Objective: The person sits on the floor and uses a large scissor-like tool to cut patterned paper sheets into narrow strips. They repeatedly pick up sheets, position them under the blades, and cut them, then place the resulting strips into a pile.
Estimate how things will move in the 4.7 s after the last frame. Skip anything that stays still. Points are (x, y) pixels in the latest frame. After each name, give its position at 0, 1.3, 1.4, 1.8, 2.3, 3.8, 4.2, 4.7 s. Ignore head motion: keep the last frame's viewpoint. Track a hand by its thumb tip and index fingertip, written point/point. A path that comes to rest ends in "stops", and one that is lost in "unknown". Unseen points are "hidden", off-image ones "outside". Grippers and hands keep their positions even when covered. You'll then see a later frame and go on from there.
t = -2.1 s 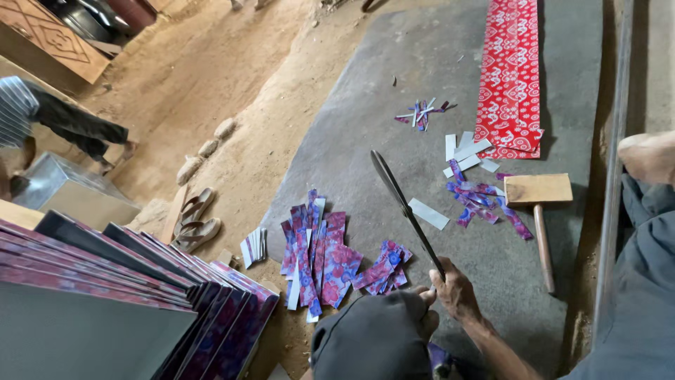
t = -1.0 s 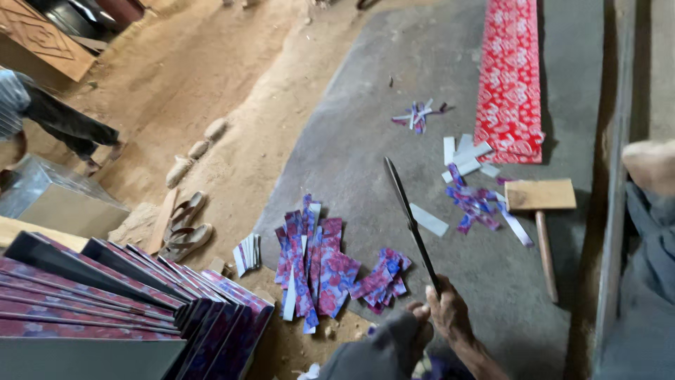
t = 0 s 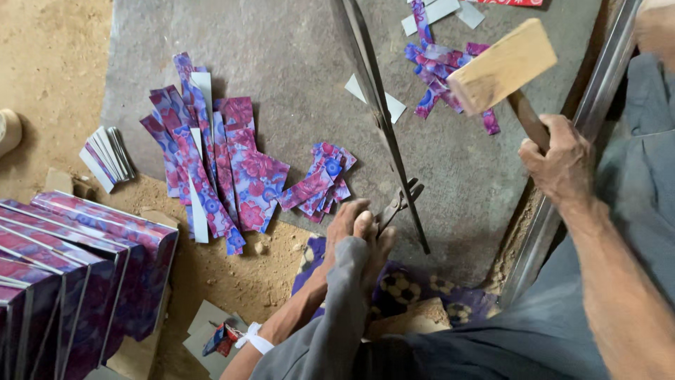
large metal shears: (384, 125) (384, 125) (384, 125) (384, 125) (384, 125) (384, 125) (384, 125) (383, 105)
wooden mallet: (512, 84) (368, 192) stops
grey rectangular template piece: (377, 98) (377, 98) (377, 98) (372, 91) (375, 103) (380, 153) (389, 152) outside
purple floral strip: hidden hidden hidden (206, 187) (209, 183) (353, 59) (381, 53) outside
left hand: (387, 232)/(368, 207) (314, 197)/(302, 169) (315, 198)/(303, 170) (236, 210)/(208, 209) (226, 209)/(212, 216) (380, 148)/(388, 139) (384, 156)/(380, 126) outside
right hand: (529, 139)/(535, 124) (379, 113)/(392, 91) (382, 109)/(393, 91) (385, 116)/(405, 106) (388, 124)/(409, 113) (399, 214)/(405, 181) (404, 218)/(409, 201) (411, 219)/(416, 206)

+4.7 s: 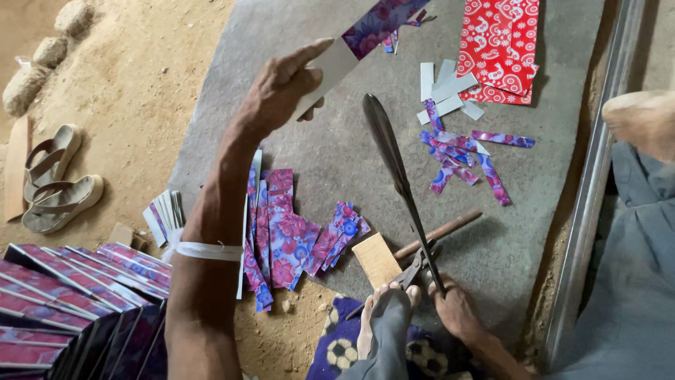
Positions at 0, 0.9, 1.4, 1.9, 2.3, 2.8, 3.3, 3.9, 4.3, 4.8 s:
grey rectangular template piece: (325, 72) (358, 161) (335, 220) (345, 253) (333, 253) (330, 250) (397, 247) (347, 145) (347, 146) (355, 159)
purple floral strip: (378, 25) (423, 130) (414, 157) (406, 166) (416, 157) (453, 248) (389, 205) (362, 123) hidden hidden
left hand: (314, 74)/(326, 43) (350, 160)/(367, 136) (343, 231)/(329, 216) (335, 266)/(328, 247) (325, 258)/(323, 255) (322, 246)/(324, 243) (391, 232)/(396, 223) (337, 155)/(341, 119) (337, 145)/(359, 116) (343, 158)/(364, 130)
right hand: (433, 293)/(437, 280) (432, 300)/(432, 292) (463, 268)/(464, 245) (411, 157)/(396, 150) (427, 161)/(433, 158) (467, 262)/(467, 253) (410, 296)/(418, 257) (432, 293)/(446, 266) (442, 302)/(442, 276) (438, 307)/(439, 277)

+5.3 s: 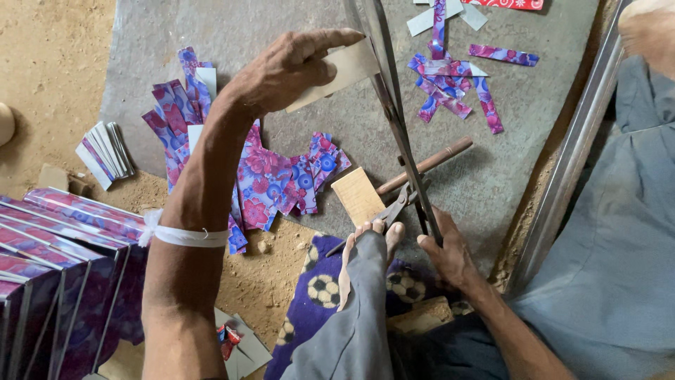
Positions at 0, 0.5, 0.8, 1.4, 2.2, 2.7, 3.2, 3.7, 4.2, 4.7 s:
large metal shears: (393, 116) (391, 115) (381, 115) (378, 115) (386, 111) stops
grey rectangular template piece: (340, 72) (341, 78) (308, 167) (309, 185) (362, 183) (371, 200) (338, 181) (343, 182) (357, 177) (306, 126)
purple floral strip with pale back: (195, 139) (195, 139) (195, 139) (195, 139) (195, 139) (192, 164) (286, 135) (337, 118) (368, 106) (316, 42)
left hand: (326, 72)/(354, 33) (319, 87)/(336, 44) (313, 175)/(300, 154) (301, 195)/(292, 192) (329, 188)/(332, 184) (207, 194)/(199, 198) (280, 167)/(290, 163) (332, 171)/(332, 156) (354, 177)/(343, 147) (300, 136)/(284, 91)
right hand: (420, 236)/(426, 201) (406, 212)/(404, 211) (403, 214)/(403, 210) (400, 215)/(401, 209) (366, 214)/(367, 204) (381, 227)/(381, 219) (357, 206)/(355, 189) (360, 229)/(364, 200) (376, 228)/(380, 220) (404, 233)/(411, 210)

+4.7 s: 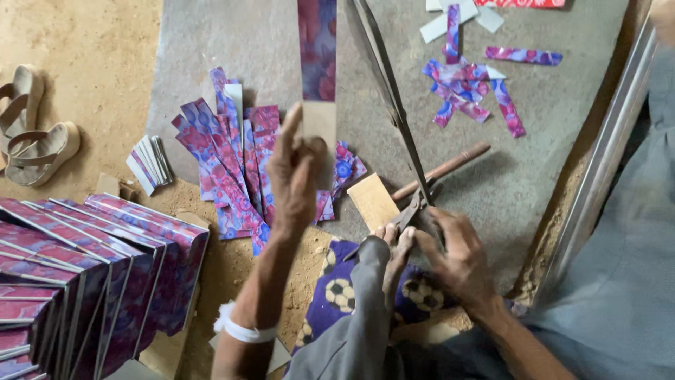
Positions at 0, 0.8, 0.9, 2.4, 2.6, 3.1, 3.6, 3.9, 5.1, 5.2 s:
grey rectangular template piece: (320, 137) (340, 83) (344, 84) (285, 173) (302, 172) (323, 172) (325, 166) (375, 149) (347, 67) (320, 27)
purple floral strip with pale back: (317, 63) (409, 48) (410, 53) (398, 69) (382, 104) (395, 120) (439, 104) (438, 126) (345, 5) outside
left hand: (314, 147)/(299, 105) (333, 84)/(356, 48) (335, 85)/(359, 47) (292, 170)/(294, 170) (312, 176)/(312, 173) (332, 170)/(331, 167) (334, 168)/(332, 165) (386, 162)/(382, 134) (333, 89)/(325, 45) (306, 49)/outside
right hand: (419, 240)/(426, 217) (439, 242)/(442, 211) (439, 245)/(443, 213) (393, 83)/(403, 60) (393, 117)/(405, 98) (415, 132)/(422, 115) (441, 128)/(445, 129) (457, 151)/(457, 133) (435, 224)/(456, 195) (437, 234)/(448, 212)

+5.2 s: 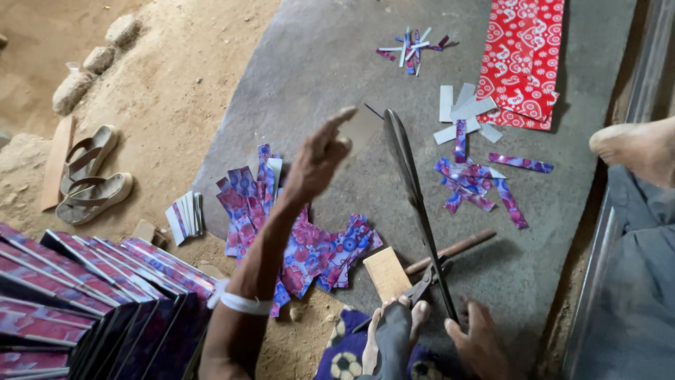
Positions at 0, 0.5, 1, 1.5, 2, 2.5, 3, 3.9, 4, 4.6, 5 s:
grey rectangular template piece: (360, 132) (372, 160) (377, 173) (363, 184) (305, 235) (257, 263) (248, 265) (412, 241) (414, 242) (421, 287) (422, 309)
wide purple floral strip: hidden hidden hidden hidden hidden hidden (243, 238) (401, 163) (405, 164) (395, 215) (409, 258)
left hand: (347, 146)/(352, 111) (360, 163)/(380, 137) (367, 174)/(387, 150) (357, 188)/(358, 164) (316, 245)/(299, 236) (268, 265)/(244, 261) (256, 266)/(246, 269) (410, 238)/(411, 219) (412, 241)/(414, 224) (379, 215)/(373, 184) (385, 243)/(376, 208)
right hand: (448, 318)/(459, 296) (453, 325)/(455, 294) (448, 326)/(450, 294) (437, 304)/(438, 302) (431, 308)/(433, 302) (431, 310)/(433, 302) (431, 314)/(436, 305) (422, 296)/(440, 281) (422, 298)/(440, 278) (451, 318)/(448, 306) (454, 310)/(455, 306)

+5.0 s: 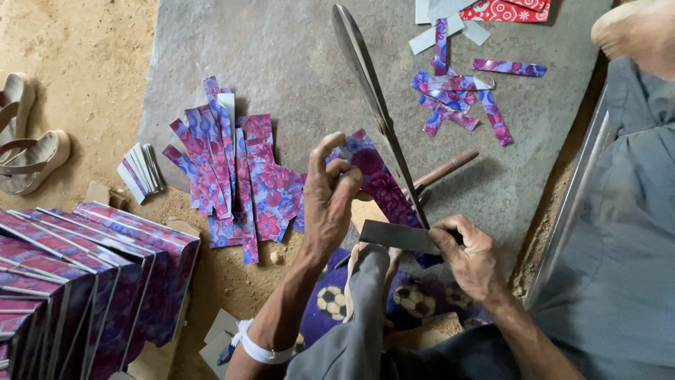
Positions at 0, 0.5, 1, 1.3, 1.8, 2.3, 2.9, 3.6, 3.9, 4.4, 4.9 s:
grey rectangular template piece: (400, 237) (399, 186) (398, 193) (406, 199) (396, 204) (269, 18) (320, 91) (299, 136) (292, 177) (289, 177) (303, 178)
wide purple floral strip: (382, 188) (425, 233) (434, 240) (442, 244) (408, 117) outside (411, 47) (412, 70) (412, 70) (403, 72) (427, 95)
left hand: (353, 174)/(339, 135) (374, 191)/(362, 157) (368, 188)/(366, 168) (368, 191)/(371, 173) (408, 214)/(424, 204) (264, 15)/outside (320, 94)/(325, 70) (303, 137)/(298, 125) (300, 180)/(295, 173) (304, 185)/(285, 181) (314, 180)/(312, 177)
right hand: (432, 235)/(434, 230) (431, 205)/(436, 200) (409, 238)/(434, 208) (415, 238)/(436, 216) (423, 238)/(435, 207) (420, 231)/(424, 222) (429, 246)/(431, 216) (418, 241)/(423, 227) (442, 151)/(455, 138) (403, 104)/(421, 81) (441, 123)/(445, 123)

